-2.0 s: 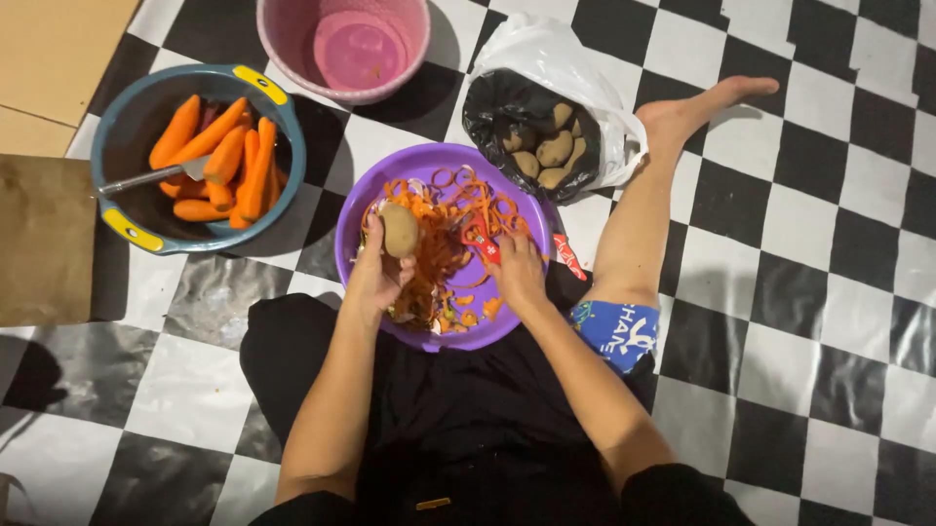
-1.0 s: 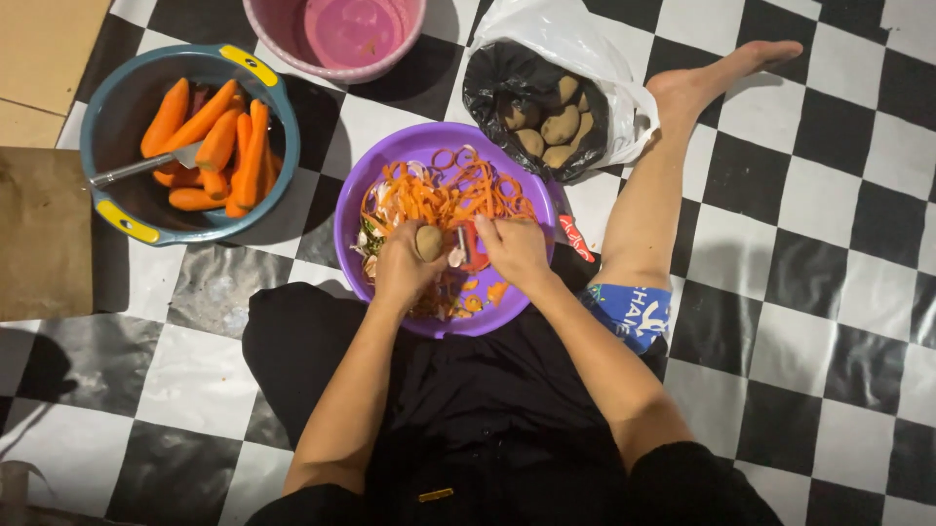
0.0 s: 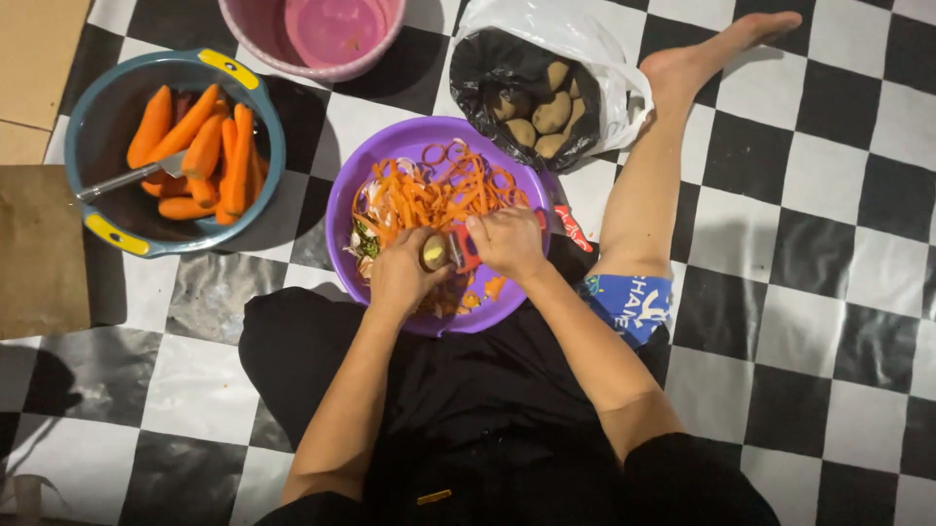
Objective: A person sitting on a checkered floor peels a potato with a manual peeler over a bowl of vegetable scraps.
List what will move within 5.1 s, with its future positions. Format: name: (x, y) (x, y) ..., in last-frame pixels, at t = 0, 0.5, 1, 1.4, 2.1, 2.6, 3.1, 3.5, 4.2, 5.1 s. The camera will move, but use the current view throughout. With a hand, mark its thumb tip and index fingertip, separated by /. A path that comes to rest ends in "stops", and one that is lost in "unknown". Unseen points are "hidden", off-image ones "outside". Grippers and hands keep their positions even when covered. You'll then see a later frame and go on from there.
red peeler: (469, 244) (463, 251) (474, 240) (462, 250) (462, 253) (474, 241) (487, 235) (482, 240) (478, 244) (472, 247)
right hand: (468, 216)/(488, 237) (458, 226)/(478, 238) (475, 213)/(494, 232) (459, 222)/(478, 237) (459, 226)/(476, 239) (476, 220)/(490, 238) (489, 209)/(505, 230) (484, 209)/(500, 236) (478, 215)/(498, 238) (474, 219)/(492, 239)

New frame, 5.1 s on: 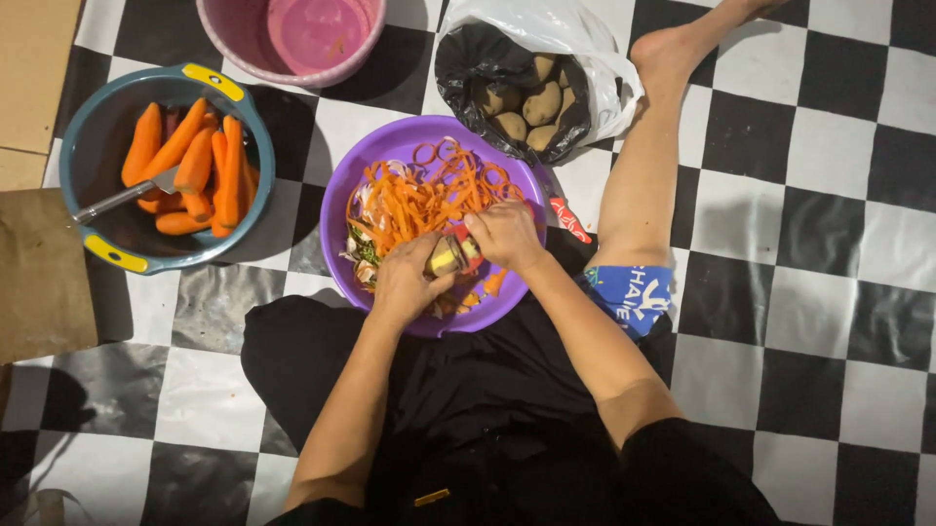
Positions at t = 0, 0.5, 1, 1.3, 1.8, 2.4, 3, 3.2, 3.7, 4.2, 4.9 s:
potato: (443, 257) (440, 255) (439, 253) (438, 254) (436, 251) (444, 259) (430, 257) (432, 257) (411, 243) (435, 257) (440, 264)
red peeler: (467, 244) (468, 242) (486, 229) (469, 244) (477, 238) (492, 232) (475, 241) (466, 245) (478, 238) (457, 254) (465, 255)
left hand: (454, 278)/(438, 235) (453, 277)/(442, 232) (460, 273)/(437, 231) (449, 274)/(436, 232) (441, 274)/(431, 235) (458, 281)/(440, 241) (438, 277)/(428, 233) (438, 274)/(429, 236) (415, 261)/(398, 207) (450, 280)/(426, 239) (461, 290)/(439, 239)
right hand: (466, 216)/(486, 235) (467, 214)/(487, 233) (487, 201)/(505, 223) (466, 214)/(488, 231) (476, 209)/(497, 222) (499, 207)/(505, 220) (480, 212)/(492, 228) (466, 216)/(480, 231) (482, 205)/(499, 227) (456, 225)/(475, 235) (463, 222)/(482, 238)

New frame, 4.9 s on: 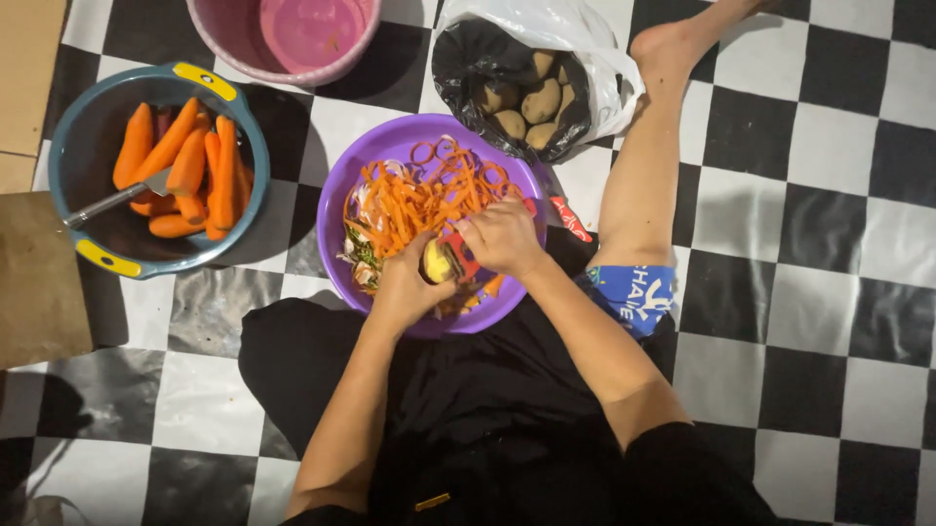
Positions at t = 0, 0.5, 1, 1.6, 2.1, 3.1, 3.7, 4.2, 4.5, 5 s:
red peeler: (462, 253) (466, 248) (468, 246) (471, 238) (482, 230) (464, 247) (487, 232) (492, 227) (475, 236) (448, 252)
right hand: (460, 220)/(480, 235) (461, 218)/(478, 232) (463, 215)/(485, 233) (467, 208)/(487, 224) (482, 207)/(504, 229) (461, 215)/(482, 232) (491, 201)/(509, 224) (491, 198)/(509, 220) (472, 207)/(491, 230) (444, 226)/(465, 237)

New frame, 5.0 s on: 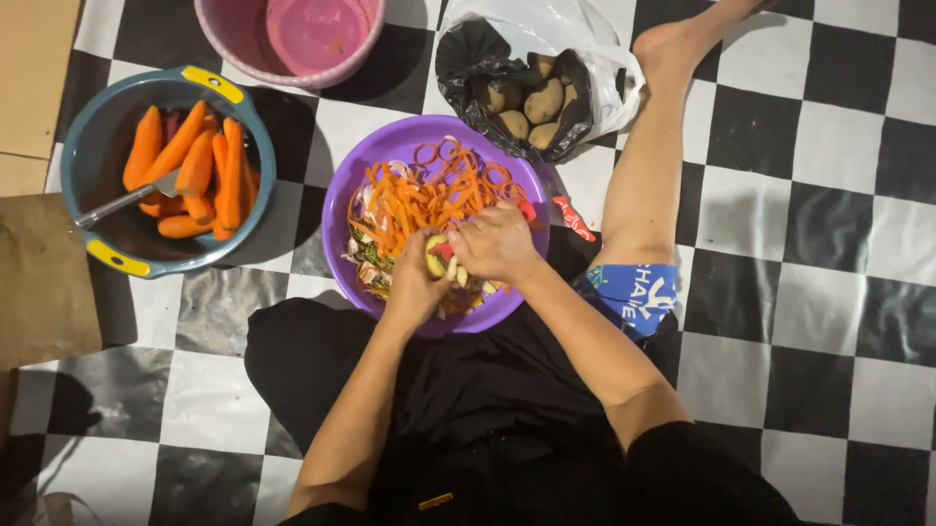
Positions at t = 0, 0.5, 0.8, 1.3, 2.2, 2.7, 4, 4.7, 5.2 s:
red peeler: (452, 254) (464, 250) (487, 236) (469, 242) (492, 228) (466, 240) (474, 246) (495, 231) (471, 246)
left hand: (456, 276)/(439, 231) (457, 277)/(440, 230) (456, 270)/(443, 230) (456, 277)/(434, 234) (460, 281)/(433, 237) (442, 268)/(419, 235) (448, 278)/(431, 232) (450, 283)/(436, 232) (448, 268)/(424, 231)
right hand: (448, 229)/(468, 240) (463, 220)/(483, 237) (489, 205)/(508, 228) (464, 222)/(486, 238) (497, 201)/(512, 220) (463, 216)/(483, 234) (474, 214)/(492, 234) (498, 203)/(515, 220) (473, 215)/(490, 236)

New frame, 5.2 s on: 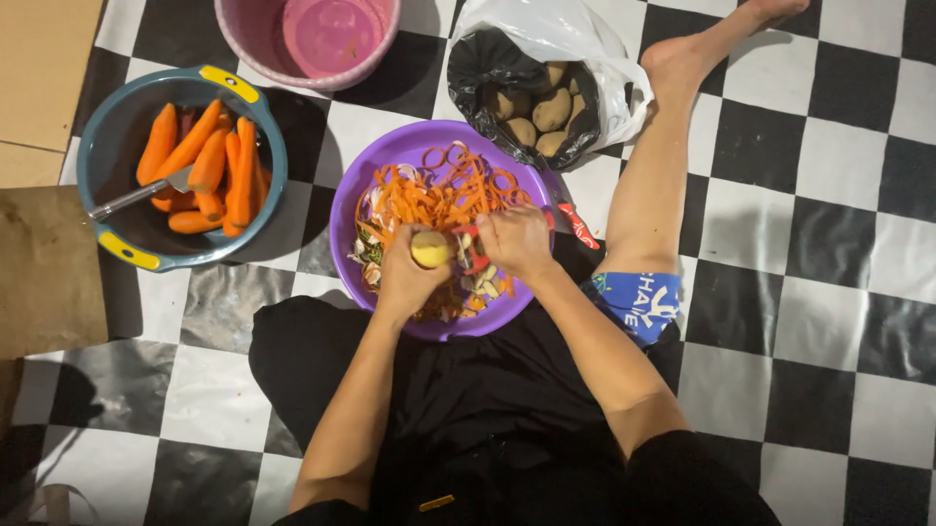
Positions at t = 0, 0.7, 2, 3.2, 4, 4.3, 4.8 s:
potato: (430, 250) (442, 257) (440, 254) (448, 262) (440, 260) stops
left hand: (452, 267)/(428, 230) (455, 276)/(448, 233) (444, 262)/(443, 225) (469, 287)/(452, 234) (464, 280)/(445, 233) (458, 275)/(439, 224) (456, 278)/(437, 227)

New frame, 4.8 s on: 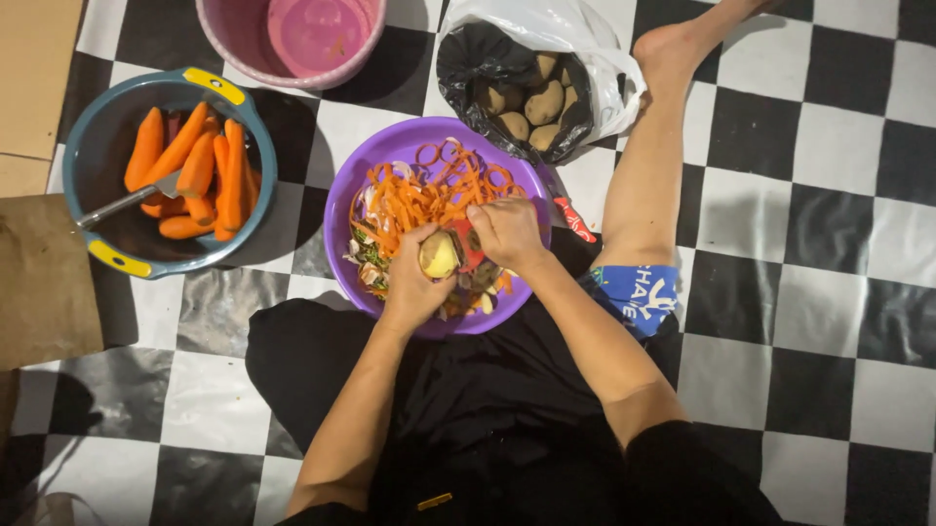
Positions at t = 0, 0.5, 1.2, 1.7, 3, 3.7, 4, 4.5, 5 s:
red peeler: (469, 241) (469, 246) (482, 233) (476, 237) (478, 237) (473, 236) (455, 256) (463, 247) (476, 234)
left hand: (455, 275)/(434, 224) (454, 273)/(426, 233) (462, 276)/(435, 226) (444, 276)/(433, 231) (447, 267)/(418, 207) (447, 275)/(429, 240) (443, 280)/(429, 232) (458, 270)/(440, 228) (452, 268)/(436, 223)
right hand: (469, 209)/(487, 233) (469, 220)/(485, 232) (483, 203)/(500, 222) (476, 209)/(491, 223) (479, 211)/(497, 228) (469, 216)/(487, 224) (451, 229)/(469, 237) (463, 220)/(480, 232) (477, 208)/(494, 223)

